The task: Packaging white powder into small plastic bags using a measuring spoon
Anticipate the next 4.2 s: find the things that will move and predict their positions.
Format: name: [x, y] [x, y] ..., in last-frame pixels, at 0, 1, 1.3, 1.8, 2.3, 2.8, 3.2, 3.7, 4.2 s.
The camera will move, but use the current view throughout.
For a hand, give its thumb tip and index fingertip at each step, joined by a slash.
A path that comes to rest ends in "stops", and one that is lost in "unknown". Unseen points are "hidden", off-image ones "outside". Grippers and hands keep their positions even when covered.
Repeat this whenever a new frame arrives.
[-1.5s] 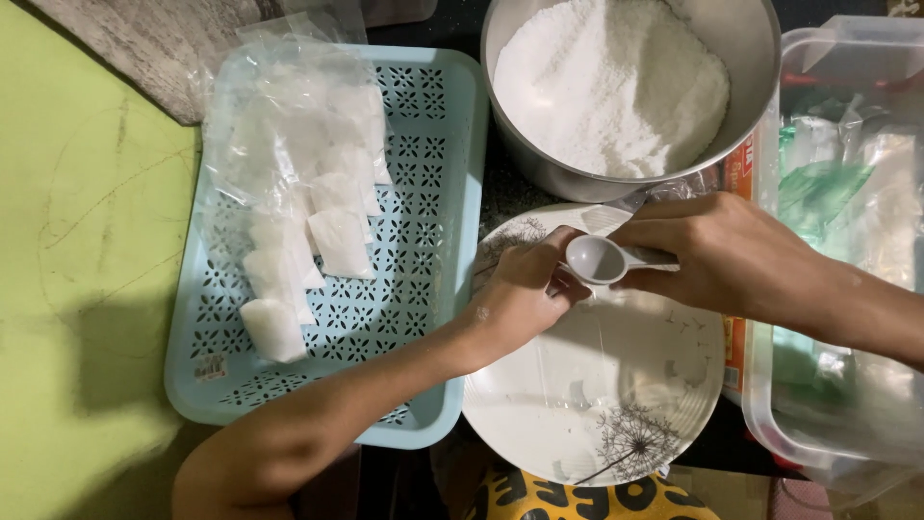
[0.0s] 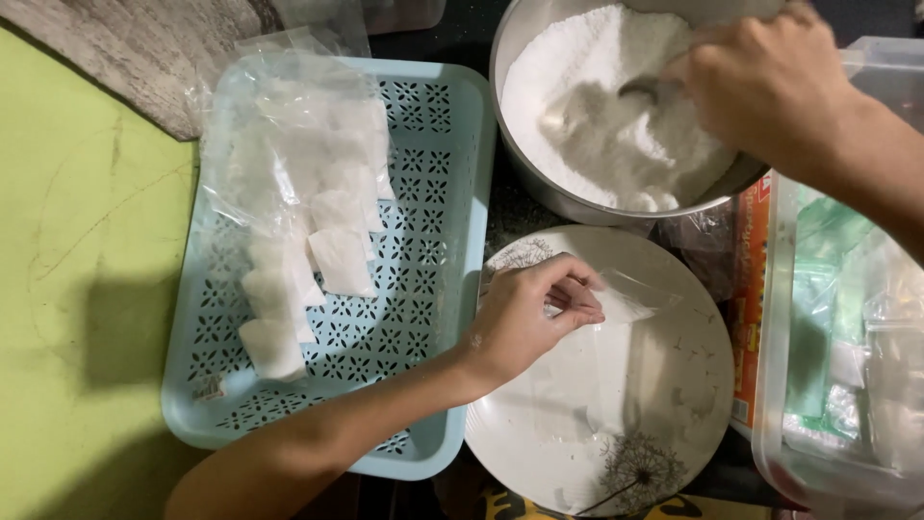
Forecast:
gray plastic measuring spoon: [661, 88] [630, 144] [644, 124] [650, 178] [673, 178] [682, 190] [681, 192] [682, 194] [685, 242]
right hand: [718, 57]/[713, 93] [652, 114]/[627, 131] [669, 116]/[654, 113] [654, 188]/[658, 166] [690, 207]/[688, 165] [697, 216]/[690, 184] [692, 216]/[686, 180] [687, 212]/[683, 184] [704, 267]/[695, 223]

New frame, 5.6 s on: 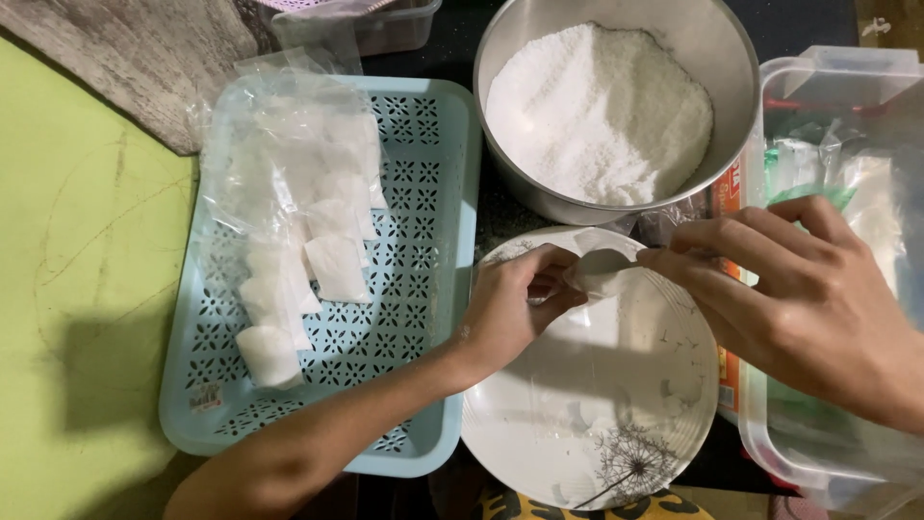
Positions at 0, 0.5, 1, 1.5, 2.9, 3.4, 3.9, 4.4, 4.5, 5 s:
gray plastic measuring spoon: [635, 263] [598, 119] [632, 164] [663, 219] [657, 231] [640, 252] [651, 107] [613, 162] [619, 170] [642, 156]
right hand: [687, 262]/[652, 254] [614, 110]/[600, 108] [647, 167]/[640, 153] [684, 234]/[668, 209] [679, 240]/[668, 216] [671, 253]/[655, 244] [663, 105]/[664, 92] [630, 149]/[622, 155] [630, 169]/[630, 160] [661, 157]/[655, 148]

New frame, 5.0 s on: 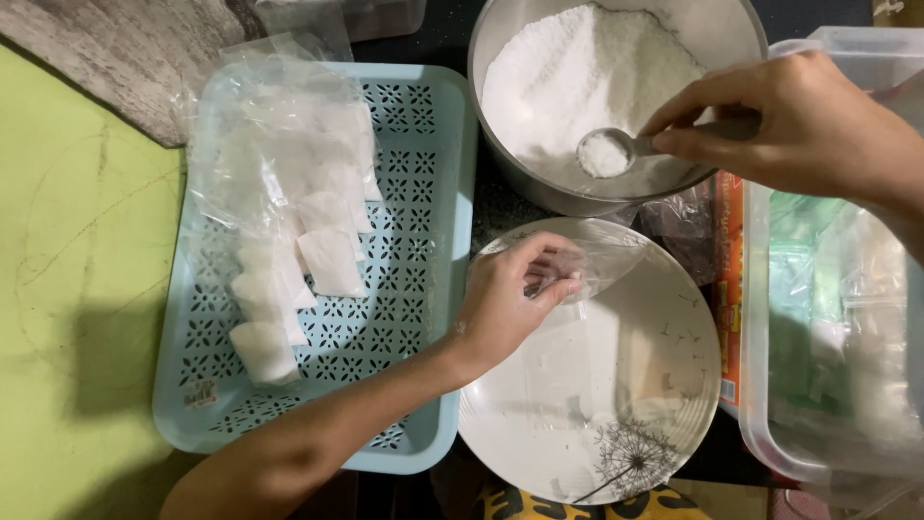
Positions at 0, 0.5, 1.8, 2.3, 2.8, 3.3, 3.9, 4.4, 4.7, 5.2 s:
gray plastic measuring spoon: [647, 144] [662, 221] [634, 245] [624, 79] [595, 152] [630, 147] [660, 222] [651, 224] [653, 218] [635, 243]
right hand: [666, 146]/[660, 136] [679, 237]/[664, 205] [665, 239]/[643, 233] [639, 68]/[628, 57] [609, 156]/[594, 147] [648, 149]/[635, 138] [684, 238]/[662, 207] [666, 228]/[656, 207] [670, 224]/[659, 203] [668, 241]/[648, 234]

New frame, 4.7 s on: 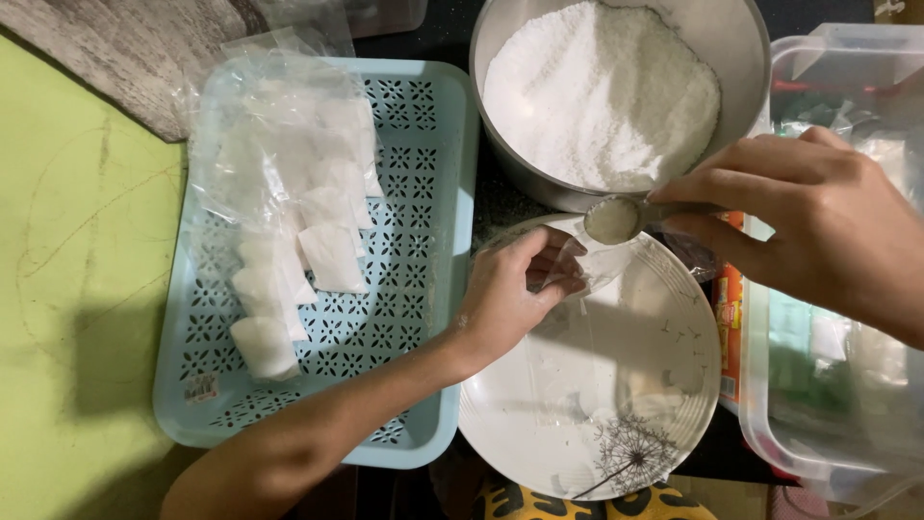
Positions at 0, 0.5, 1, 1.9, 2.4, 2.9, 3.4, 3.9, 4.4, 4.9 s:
gray plastic measuring spoon: [655, 212] [638, 236] [662, 87] [642, 137] [662, 205] [655, 225] [657, 215] [638, 231] [629, 264] [628, 262]
small clear plastic bag: [588, 261] [587, 265] [589, 260] [586, 258] [586, 260] [586, 262] [588, 261] [586, 264] [578, 278] [581, 276]
right hand: [672, 218]/[662, 197] [671, 235]/[650, 227] [671, 83]/[676, 77] [668, 134]/[655, 129] [676, 226]/[658, 191] [674, 238]/[658, 213] [670, 219]/[662, 202] [663, 230]/[649, 220] [659, 268]/[640, 250] [659, 263]/[638, 248]

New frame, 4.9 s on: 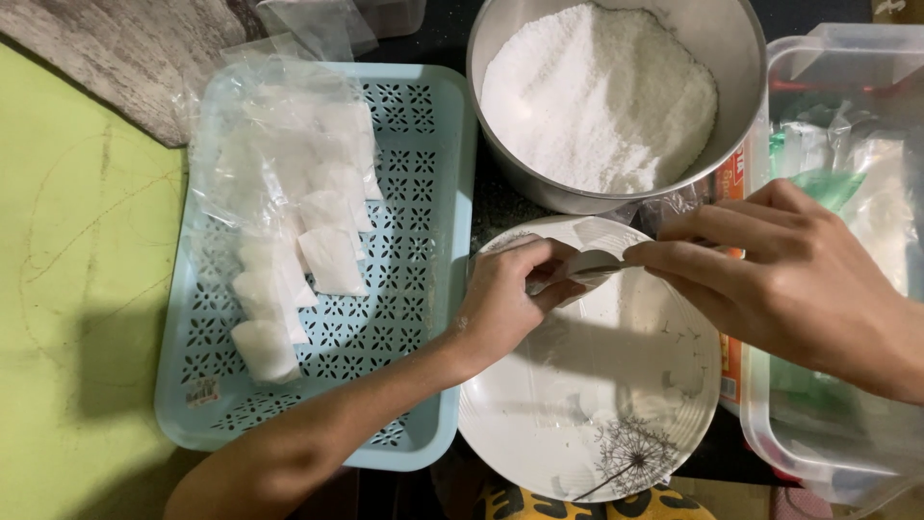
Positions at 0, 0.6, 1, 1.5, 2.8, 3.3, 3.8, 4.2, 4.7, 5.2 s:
gray plastic measuring spoon: [627, 263] [634, 120] [573, 96] [620, 165] [646, 235] [636, 239] [633, 244] [631, 108] [607, 146] [626, 153]
right hand: [658, 264]/[636, 249] [660, 119]/[648, 109] [591, 85]/[571, 92] [643, 162]/[625, 158] [662, 241]/[647, 218] [651, 236]/[643, 224] [649, 233]/[650, 233] [641, 107]/[643, 92] [628, 142]/[613, 140] [653, 147]/[638, 142]

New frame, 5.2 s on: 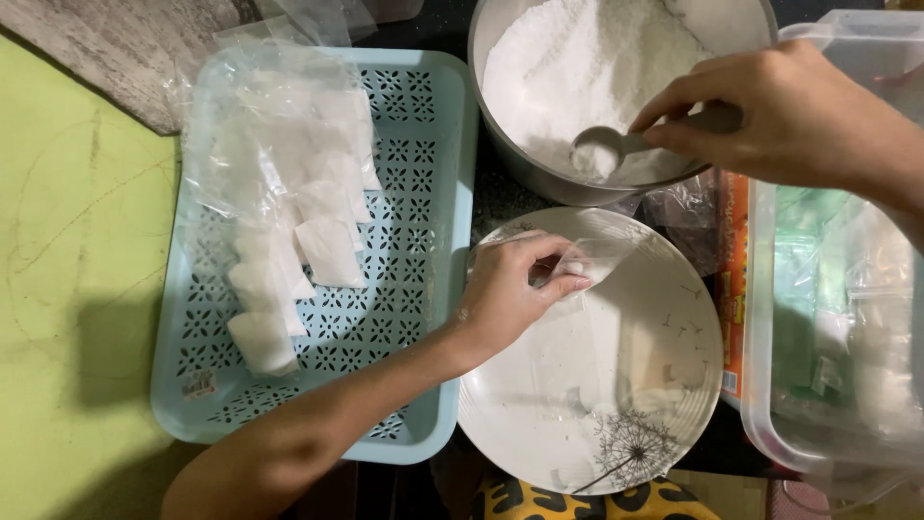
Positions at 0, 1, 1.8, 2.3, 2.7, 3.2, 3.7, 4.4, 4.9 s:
gray plastic measuring spoon: [635, 142] [653, 219] [640, 234] [646, 261] [693, 272] [779, 256] [748, 268] [678, 223] [674, 240]
small clear plastic bag: [589, 259] [585, 254] [584, 265] [583, 270] [611, 272] [632, 269] [619, 268] [588, 328] [585, 321]
left hand: [591, 285]/[578, 262] [592, 281]/[556, 277] [591, 266]/[585, 264] [596, 297]/[598, 241] [602, 287]/[597, 282] [601, 303]/[606, 273] [608, 294]/[604, 258] [596, 322]/[595, 308] [599, 296]/[603, 244]
right hand: [663, 136]/[647, 130] [665, 230]/[662, 204] [660, 242]/[667, 221] [633, 274]/[627, 256] [651, 298]/[638, 216] [694, 279]/[697, 247] [664, 283]/[665, 264] [658, 253]/[651, 211] [649, 252]/[644, 221]

